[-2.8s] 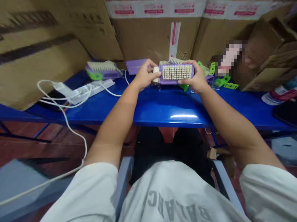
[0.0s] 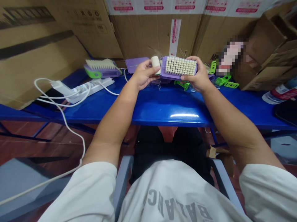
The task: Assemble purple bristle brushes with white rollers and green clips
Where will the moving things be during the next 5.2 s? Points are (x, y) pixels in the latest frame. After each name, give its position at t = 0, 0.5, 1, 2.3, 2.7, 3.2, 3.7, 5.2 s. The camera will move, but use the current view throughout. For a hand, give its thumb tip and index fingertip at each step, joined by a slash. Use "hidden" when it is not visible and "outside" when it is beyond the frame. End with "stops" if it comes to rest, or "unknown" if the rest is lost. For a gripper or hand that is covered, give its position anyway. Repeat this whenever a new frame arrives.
purple brush with white bristles: (179, 68) (179, 69) (179, 69) (180, 69) (179, 69) (181, 67) (187, 90) (182, 67)
white roller: (156, 64) (157, 66) (157, 67) (158, 69) (158, 69) (158, 69) (165, 87) (161, 67)
left hand: (160, 67)/(157, 64) (161, 71)/(158, 65) (162, 75)/(159, 62) (161, 83)/(159, 63) (161, 83)/(158, 64) (162, 82)/(160, 62) (162, 97)/(170, 83) (163, 78)/(163, 59)
right hand: (180, 80)/(184, 62) (179, 81)/(183, 62) (179, 81)/(183, 63) (177, 78)/(183, 62) (178, 79)/(183, 61) (180, 76)/(186, 57) (185, 101)/(195, 81) (179, 83)/(187, 58)

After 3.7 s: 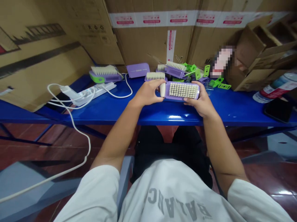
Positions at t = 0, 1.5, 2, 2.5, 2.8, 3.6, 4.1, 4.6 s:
purple brush with white bristles: (182, 91) (178, 72) (177, 71) (174, 78) (174, 77) (179, 69) (179, 80) (180, 80)
white roller: (162, 89) (159, 72) (158, 71) (155, 77) (156, 76) (159, 69) (161, 80) (161, 79)
left hand: (160, 99)/(167, 86) (161, 81)/(161, 65) (162, 82)/(161, 65) (157, 85)/(157, 66) (156, 87)/(159, 70) (164, 79)/(162, 62) (160, 88)/(164, 74) (162, 87)/(163, 73)
right hand: (181, 102)/(190, 83) (175, 86)/(182, 63) (176, 84)/(180, 63) (175, 87)/(181, 66) (175, 88)/(180, 69) (179, 83)/(181, 59) (180, 91)/(181, 73) (180, 91)/(182, 72)

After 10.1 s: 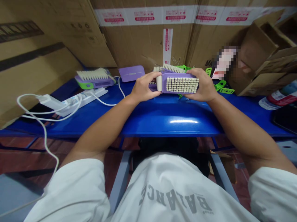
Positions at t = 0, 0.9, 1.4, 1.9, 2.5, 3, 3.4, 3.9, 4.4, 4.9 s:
left hand: (161, 91)/(162, 74) (158, 93)/(162, 75) (158, 93)/(162, 75) (159, 91)/(163, 74) (160, 93)/(162, 75) (159, 93)/(163, 75) (161, 91)/(163, 73) (160, 92)/(163, 74) (160, 93)/(164, 75) (160, 85)/(161, 78)

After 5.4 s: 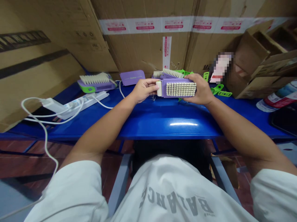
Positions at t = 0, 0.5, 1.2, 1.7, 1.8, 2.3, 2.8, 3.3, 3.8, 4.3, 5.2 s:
clear plastic cap: (154, 97) (154, 97) (154, 97) (154, 97) (154, 97) (154, 97) (153, 95) (155, 96) (155, 89) stops
left hand: (161, 88)/(161, 82) (161, 88)/(161, 83) (162, 89)/(161, 84) (162, 89)/(161, 84) (161, 88)/(161, 83) (159, 90)/(151, 87) (154, 100)/(150, 93) (154, 104)/(160, 90) (155, 98)/(159, 82) (156, 97)/(161, 80) (155, 97)/(162, 80)

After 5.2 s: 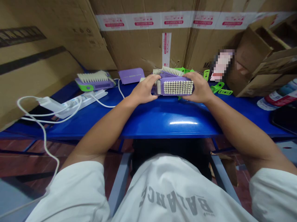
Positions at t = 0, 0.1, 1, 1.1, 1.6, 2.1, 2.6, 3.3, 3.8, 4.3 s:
purple brush with white bristles: (177, 87) (177, 87) (177, 87) (177, 87) (177, 88) (177, 88) (176, 88) (172, 91) (169, 95) (173, 90)
white roller: (159, 88) (158, 87) (159, 88) (158, 88) (158, 89) (158, 89) (158, 90) (153, 91) (151, 94) (152, 89)
clear plastic cap: (156, 88) (156, 87) (157, 88) (157, 88) (158, 89) (157, 89) (157, 90) (152, 91) (150, 94) (152, 89)
left hand: (155, 95)/(162, 78) (155, 96)/(162, 79) (158, 96)/(161, 78) (158, 97)/(162, 79) (158, 98)/(162, 80) (159, 98)/(163, 80) (163, 105)/(162, 80) (154, 75)/(162, 68) (155, 75)/(164, 74) (162, 98)/(162, 77)
right hand: (178, 98)/(178, 77) (178, 98)/(178, 78) (178, 98)/(179, 77) (178, 98)/(178, 77) (178, 99)/(178, 78) (178, 100)/(178, 78) (178, 100)/(177, 78) (175, 102)/(175, 81) (171, 107)/(170, 85) (175, 100)/(175, 79)

